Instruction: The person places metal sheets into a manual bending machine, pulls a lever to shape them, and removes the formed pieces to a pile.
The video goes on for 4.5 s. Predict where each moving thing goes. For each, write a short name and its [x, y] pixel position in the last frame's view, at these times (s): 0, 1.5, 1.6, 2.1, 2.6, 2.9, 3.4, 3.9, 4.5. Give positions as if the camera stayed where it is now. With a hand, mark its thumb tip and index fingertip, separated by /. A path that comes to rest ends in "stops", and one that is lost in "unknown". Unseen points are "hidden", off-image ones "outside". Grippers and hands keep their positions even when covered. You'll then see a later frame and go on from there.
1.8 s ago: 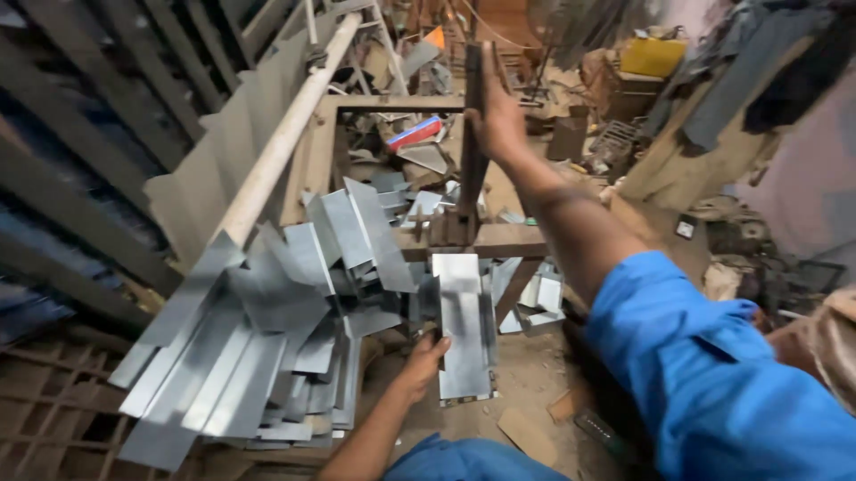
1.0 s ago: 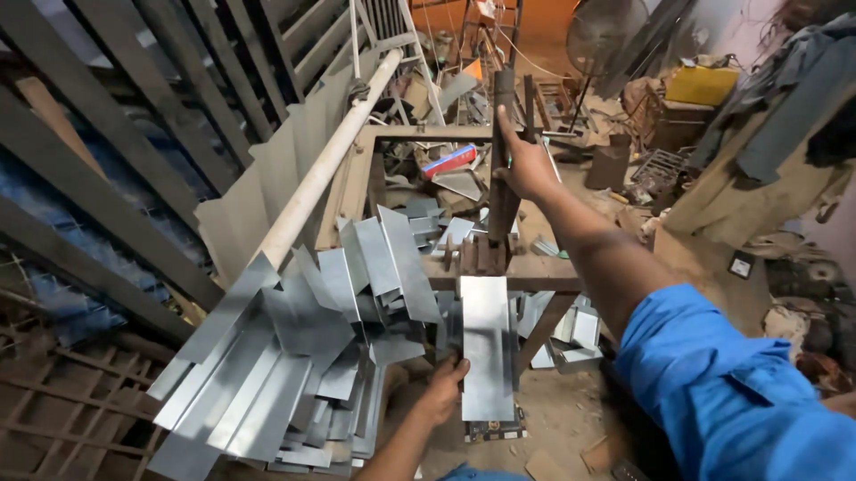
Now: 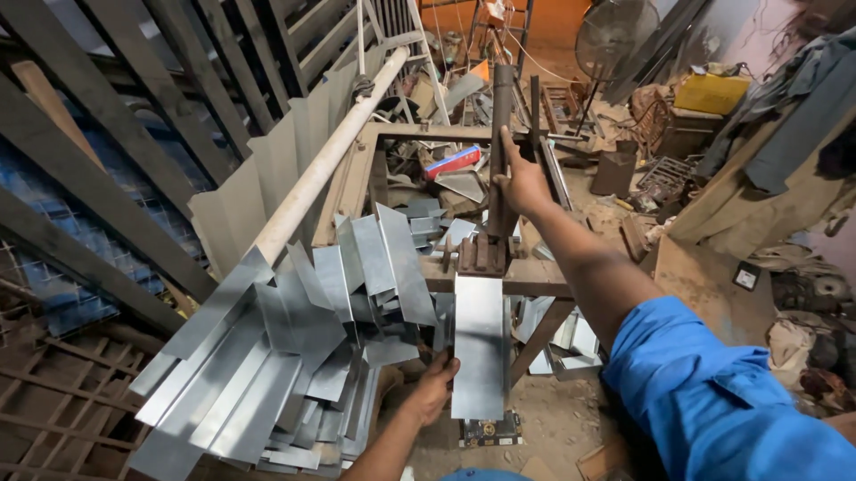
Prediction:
galvanized sheet metal channel: [479, 347] [478, 330] [478, 332] [475, 329] [477, 327] [477, 326] [475, 335] [481, 351] [481, 351]
rusty pipe lever of bending machine: [500, 151] [500, 156] [502, 157] [503, 169] [502, 168] [501, 169] [505, 183] [512, 220] [516, 262]
left hand: [459, 360]/[457, 348] [457, 341]/[457, 328] [457, 341]/[459, 328] [455, 341]/[454, 324] [469, 331]/[459, 322] [457, 323]/[457, 321] [508, 381]/[495, 349] [547, 143]/[525, 111] [566, 249]/[565, 265]
right hand: [496, 180]/[507, 124] [497, 189]/[510, 134] [498, 191]/[511, 137] [496, 208]/[529, 138] [493, 140]/[547, 60] [491, 130]/[515, 84] [493, 125]/[508, 104] [528, 167]/[517, 151] [530, 269]/[521, 251]

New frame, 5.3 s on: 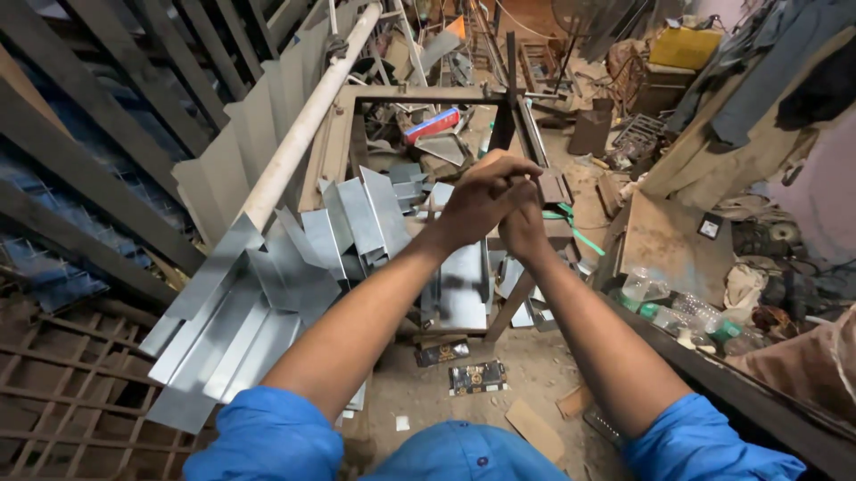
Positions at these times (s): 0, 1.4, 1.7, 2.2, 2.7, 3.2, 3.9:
galvanized sheet metal channel: [463, 285] [462, 281] [465, 278] [471, 282] [466, 273] [468, 272] [490, 306]
rusty pipe lever of bending machine: [498, 200] [488, 151] [487, 142] [490, 141] [489, 140] [488, 138] [489, 171]
left hand: [530, 190]/[535, 176] [538, 64]/[524, 84] [532, 47]/[519, 73] [533, 40]/[515, 62] [534, 47]/[518, 66] [532, 46]/[514, 71] [541, 97]/[522, 120]
right hand: [504, 193]/[491, 189] [488, 262]/[470, 271] [489, 258]/[474, 269] [497, 265]/[480, 273] [489, 255]/[478, 274] [491, 252]/[478, 267] [512, 286]/[502, 292]

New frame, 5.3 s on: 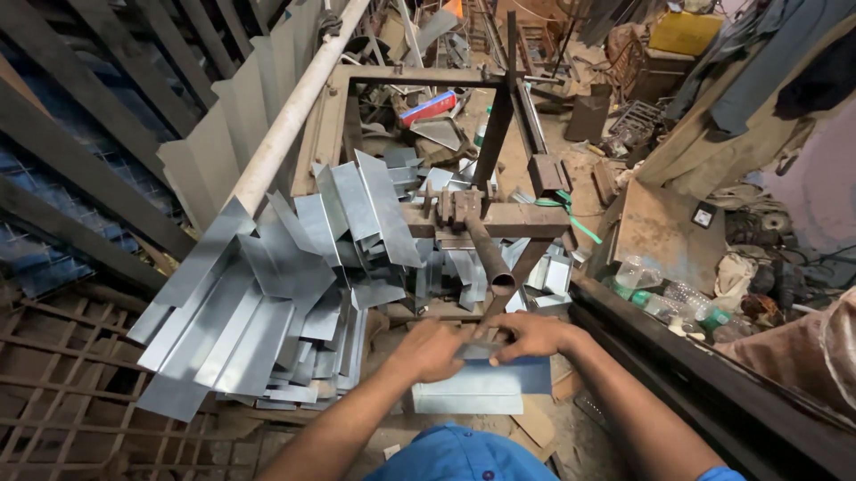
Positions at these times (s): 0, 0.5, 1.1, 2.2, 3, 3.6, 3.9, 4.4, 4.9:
galvanized sheet metal channel: [479, 382] [461, 356] [474, 336] [462, 324] [456, 331] [454, 332] [458, 318] [454, 312] [453, 295]
rusty pipe lever of bending machine: [487, 251] [487, 251] [487, 251] [487, 251] [487, 251] [492, 180] [488, 138] [484, 120] [481, 111]
left hand: [456, 363]/[469, 332] [443, 349]/[437, 342] [451, 331]/[460, 340] [443, 354]/[444, 343] [442, 359]/[440, 356] [438, 368]/[436, 356] [441, 353]/[438, 340] [443, 344]/[448, 322] [439, 327]/[428, 312]
right hand: [491, 365]/[475, 334] [500, 332]/[518, 298] [499, 339]/[485, 344] [491, 343]/[484, 322] [493, 323]/[519, 276] [495, 168]/[524, 121] [494, 93]/[506, 47] [491, 81]/[492, 16] [488, 99]/[494, 11]

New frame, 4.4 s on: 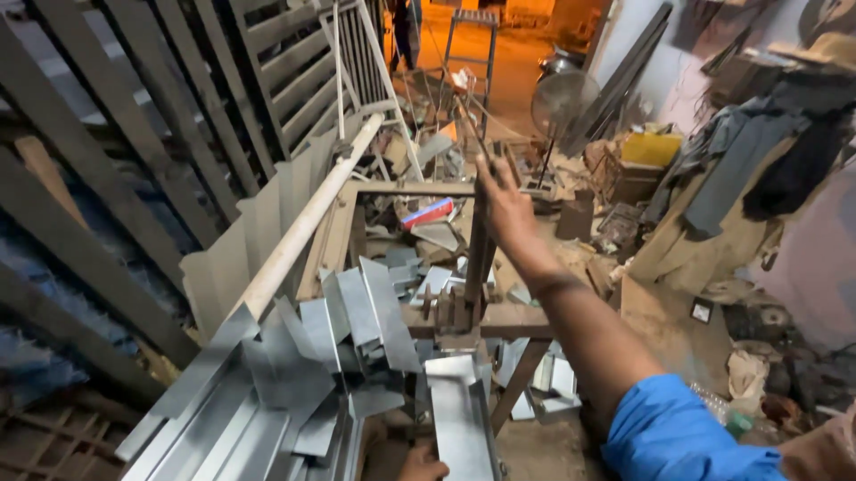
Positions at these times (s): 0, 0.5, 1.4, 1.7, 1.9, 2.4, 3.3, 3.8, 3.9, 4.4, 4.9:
galvanized sheet metal channel: [461, 421] [460, 401] [461, 382] [460, 382] [462, 383] [459, 377] [459, 379] [459, 375] [459, 372] [458, 373] [463, 362]
rusty pipe lever of bending machine: [480, 232] [477, 225] [476, 217] stops
left hand: [452, 459]/[456, 432] [447, 438]/[434, 420] [445, 416]/[446, 407] [444, 416]/[446, 405] [444, 415]/[445, 407] [442, 406]/[442, 395] [439, 399]/[437, 386] [442, 388]/[435, 380] [441, 390]/[437, 377] [438, 383]/[435, 373] [442, 365]/[438, 354]
right hand: [484, 201]/[480, 153] [482, 217]/[482, 150] [476, 198]/[480, 138] stops

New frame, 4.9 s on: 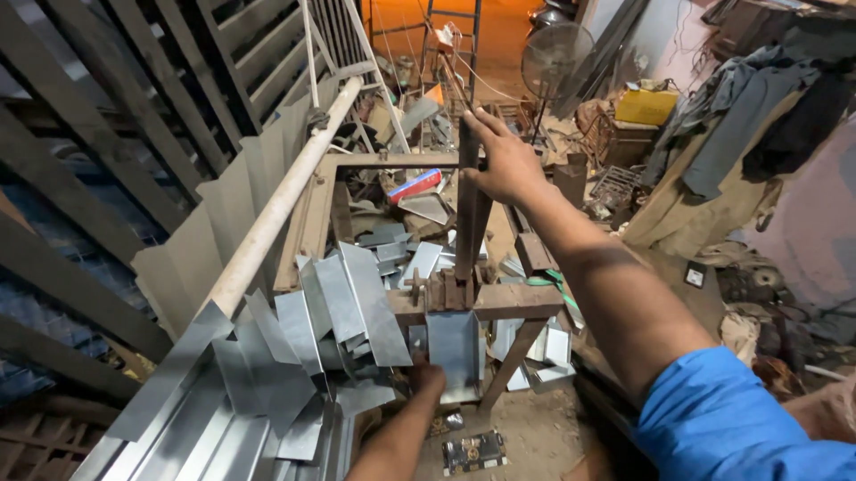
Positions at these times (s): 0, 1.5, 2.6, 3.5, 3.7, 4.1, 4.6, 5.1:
galvanized sheet metal channel: [456, 355] [453, 371] [455, 371] [464, 386] [472, 461] stops
rusty pipe lever of bending machine: [467, 198] [472, 219] [471, 212] [479, 215] [484, 238] [496, 291] [493, 321] [494, 326]
left hand: [433, 360]/[429, 348] [447, 385]/[435, 369] [441, 388]/[439, 389] [465, 422]/[445, 393] [475, 370]/[476, 357] [542, 265]/[540, 254] [515, 297]/[528, 288] [518, 328]/[535, 310]
right hand: [467, 178]/[468, 111] [465, 154]/[484, 138] [463, 150]/[486, 137] [471, 151]/[473, 133] [479, 182]/[481, 171] [516, 263]/[504, 271] [514, 302]/[503, 299] [510, 330]/[507, 330]

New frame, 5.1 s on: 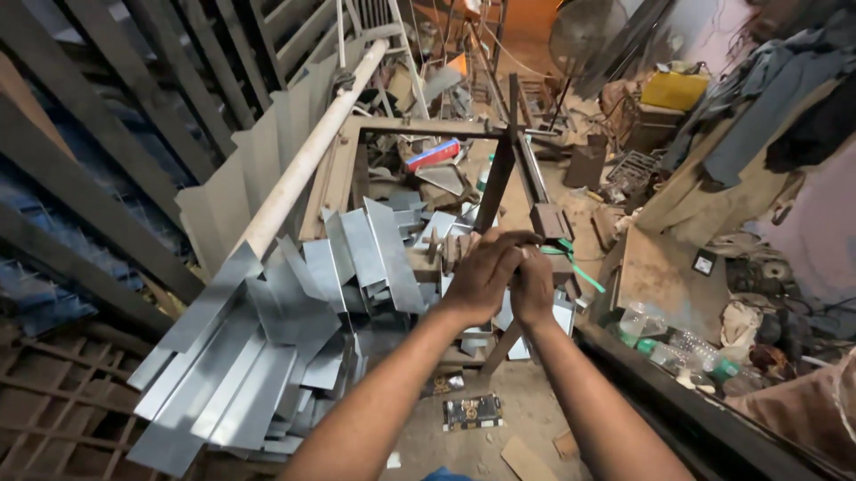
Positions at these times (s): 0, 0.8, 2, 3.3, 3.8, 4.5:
galvanized sheet metal channel: [471, 333] [474, 320] [468, 307] [473, 291] [470, 284] [475, 345]
rusty pipe lever of bending machine: [498, 254] [495, 251] [494, 248] [497, 190] [498, 169] [491, 173]
left hand: [517, 249]/[534, 237] [508, 244]/[520, 250] [539, 244]/[530, 251] [527, 114]/[531, 132] [521, 87]/[527, 107] [511, 86]/[518, 99]
right hand: [512, 262]/[509, 263] [463, 358]/[467, 328] [456, 327]/[449, 322] [465, 332]/[467, 331] [463, 328]/[465, 326] [458, 363]/[465, 358]

